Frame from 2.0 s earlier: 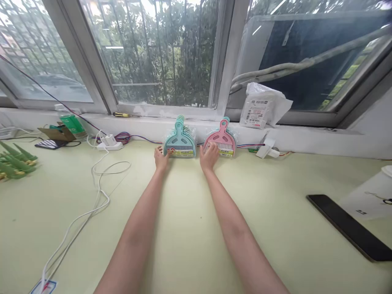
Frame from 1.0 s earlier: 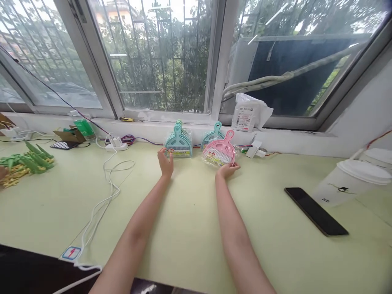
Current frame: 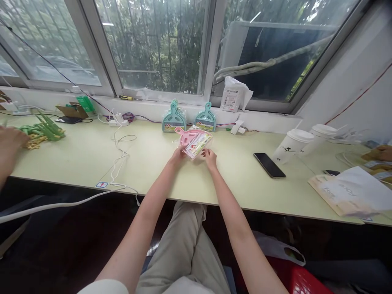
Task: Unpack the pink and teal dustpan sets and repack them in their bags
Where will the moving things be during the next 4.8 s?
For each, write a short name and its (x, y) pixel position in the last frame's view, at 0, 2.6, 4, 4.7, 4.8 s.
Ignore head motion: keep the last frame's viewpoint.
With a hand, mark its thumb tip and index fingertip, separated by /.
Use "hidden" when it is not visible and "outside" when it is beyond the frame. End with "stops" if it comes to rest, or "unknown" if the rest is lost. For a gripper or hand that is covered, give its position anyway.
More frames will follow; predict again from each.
pink dustpan: (193, 142) (203, 155) (201, 150) (195, 156) (194, 156)
pink hand brush: (189, 140) (198, 151) (204, 147) (223, 162) (223, 162)
colorful label card: (198, 146) (244, 157) stops
clear plastic bag: (195, 144) (157, 146) stops
left hand: (189, 144)/(190, 140) (195, 145)/(199, 146) (196, 147)/(195, 143) (184, 149)/(184, 152) (184, 148)/(183, 151)
right hand: (205, 148)/(202, 152) (203, 148)/(203, 148) (207, 145)/(209, 145) (221, 156)/(225, 155) (220, 156)/(224, 155)

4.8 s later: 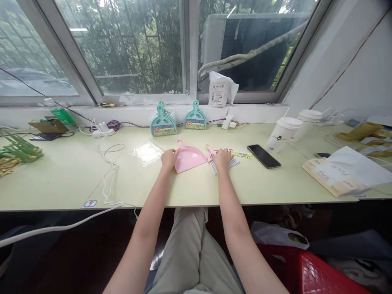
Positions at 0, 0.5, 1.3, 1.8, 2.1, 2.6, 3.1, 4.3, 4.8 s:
pink dustpan: (189, 158) (189, 159) (202, 159) (202, 159) (202, 159) (202, 159) (201, 159) (182, 148) (189, 146)
pink hand brush: (219, 159) (208, 155) (200, 157) (200, 157) (200, 157) (200, 157) (200, 156) (180, 145) (187, 143)
colorful label card: (241, 154) (241, 154) (241, 154) (241, 154) (241, 154) (241, 154) (241, 154) (211, 149) (196, 148)
left hand: (177, 151)/(177, 154) (180, 153)/(179, 157) (188, 157)/(191, 156) stops
right hand: (215, 154)/(218, 152) (206, 149)/(207, 149) (196, 157)/(197, 156) (196, 157)/(197, 156) (196, 157)/(196, 156) (196, 157)/(196, 155) (197, 157)/(196, 155) (204, 153)/(206, 149) (192, 149)/(193, 145)

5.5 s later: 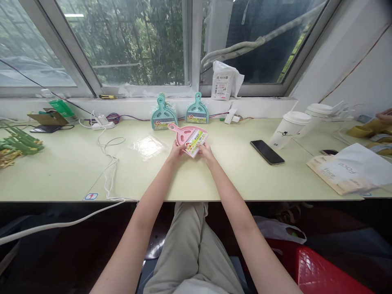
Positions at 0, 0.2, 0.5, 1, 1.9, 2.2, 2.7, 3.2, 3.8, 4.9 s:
pink dustpan: (191, 139) (193, 139) (195, 140) (193, 145) (192, 148) (194, 144) (194, 137) (192, 136) (193, 135) (195, 134)
pink hand brush: (187, 136) (188, 137) (191, 138) (189, 145) (188, 147) (190, 143) (190, 135) (188, 134) (189, 132) (192, 131)
clear plastic bag: (148, 146) (148, 146) (146, 148) (162, 148) (160, 144) (163, 139) (177, 130) (179, 132) (186, 131) (195, 134)
left hand: (188, 146)/(185, 136) (185, 141)/(185, 136) (157, 148)/(153, 142) (179, 150)/(182, 148) (170, 144)/(172, 139) (169, 143)/(173, 137) (181, 140)/(175, 131) (163, 132)/(165, 130) (178, 138)/(176, 130) (194, 147)/(194, 140)

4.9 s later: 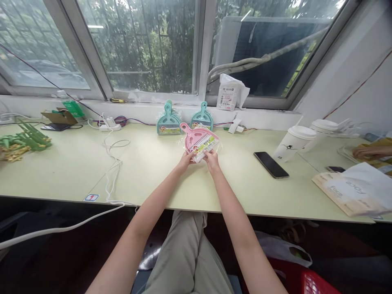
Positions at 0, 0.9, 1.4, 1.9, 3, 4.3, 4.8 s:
pink dustpan: (200, 142) (196, 154) (203, 145) (174, 136) (167, 128) stops
pink hand brush: (197, 139) (194, 149) (203, 141) (174, 132) (167, 124) stops
colorful label card: (204, 147) (197, 157) (203, 153) (175, 142) (167, 136) stops
clear plastic bag: (199, 142) (196, 153) (203, 147) (174, 137) (167, 130) stops
teal dustpan: (202, 119) (202, 119) (202, 119) (202, 119) (199, 123) (196, 155) (192, 152)
teal hand brush: (203, 117) (203, 117) (203, 117) (203, 117) (200, 121) (195, 150) (188, 148)
colorful label card: (200, 128) (200, 128) (200, 128) (200, 128) (197, 129) (198, 163) (198, 159)
clear plastic bag: (202, 120) (202, 120) (202, 120) (202, 120) (198, 124) (196, 157) (192, 153)
left hand: (197, 154)/(197, 148) (187, 158)/(189, 157) (196, 156)/(189, 141) (163, 143)/(164, 145) (149, 127)/(144, 123) (191, 153)/(191, 151) (179, 150)/(184, 151)
right hand: (203, 149)/(205, 148) (207, 154)/(208, 154) (210, 153)/(215, 146) (185, 141)/(185, 139) (206, 129)/(211, 127) (215, 152)/(215, 147) (202, 156)/(203, 160)

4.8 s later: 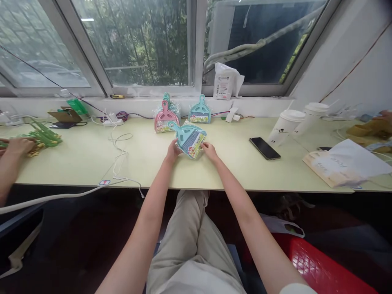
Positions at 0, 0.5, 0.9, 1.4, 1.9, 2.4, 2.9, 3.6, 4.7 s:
teal dustpan: (190, 140) (197, 143) (211, 134) (196, 139) (195, 143) (200, 148) (192, 143) (182, 146) (211, 154)
teal hand brush: (186, 136) (193, 141) (208, 130) (193, 136) (194, 140) (197, 142) (197, 141) (221, 151) (208, 154)
colorful label card: (195, 145) (203, 145) (215, 138) (200, 142) (260, 145) stops
clear plastic bag: (190, 140) (194, 143) (152, 139) (144, 145) stops
left hand: (178, 138)/(183, 140) (182, 140)/(183, 143) (153, 140)/(154, 137) (188, 141)/(187, 139) (186, 140)/(186, 138) (192, 138)/(193, 136) (186, 139)/(186, 134) (170, 140)/(168, 140) (193, 151)/(196, 142)
right hand: (199, 143)/(201, 147) (205, 142)/(208, 140) (215, 138)/(219, 137) (202, 140)/(204, 139) (212, 133)/(207, 135) (205, 135)/(203, 138) (204, 134)/(203, 137) (219, 141)/(222, 142) (204, 148)/(205, 148)

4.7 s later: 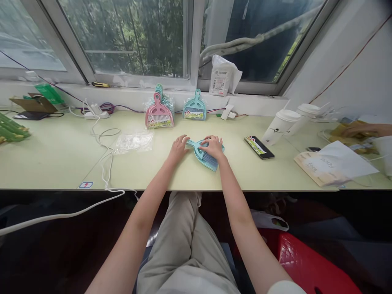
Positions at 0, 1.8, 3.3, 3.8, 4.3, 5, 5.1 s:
teal dustpan: (207, 154) (188, 140) (190, 138) (193, 138) (194, 141) (203, 135) (201, 137)
teal hand brush: (204, 153) (186, 137) (186, 135) (190, 134) (191, 138) (199, 132) (198, 134)
colorful label card: (255, 145) hidden (195, 141) (197, 142) (199, 142) (207, 138) (205, 139)
clear plastic bag: (134, 142) (134, 142) (134, 142) (134, 142) (135, 142) (162, 133) (162, 138)
left hand: (188, 149)/(191, 140) (183, 141)/(181, 137) (189, 144)/(186, 136) (189, 145)/(188, 135) (168, 136)/(163, 129) (160, 140)/(169, 141) (156, 140)/(165, 141)

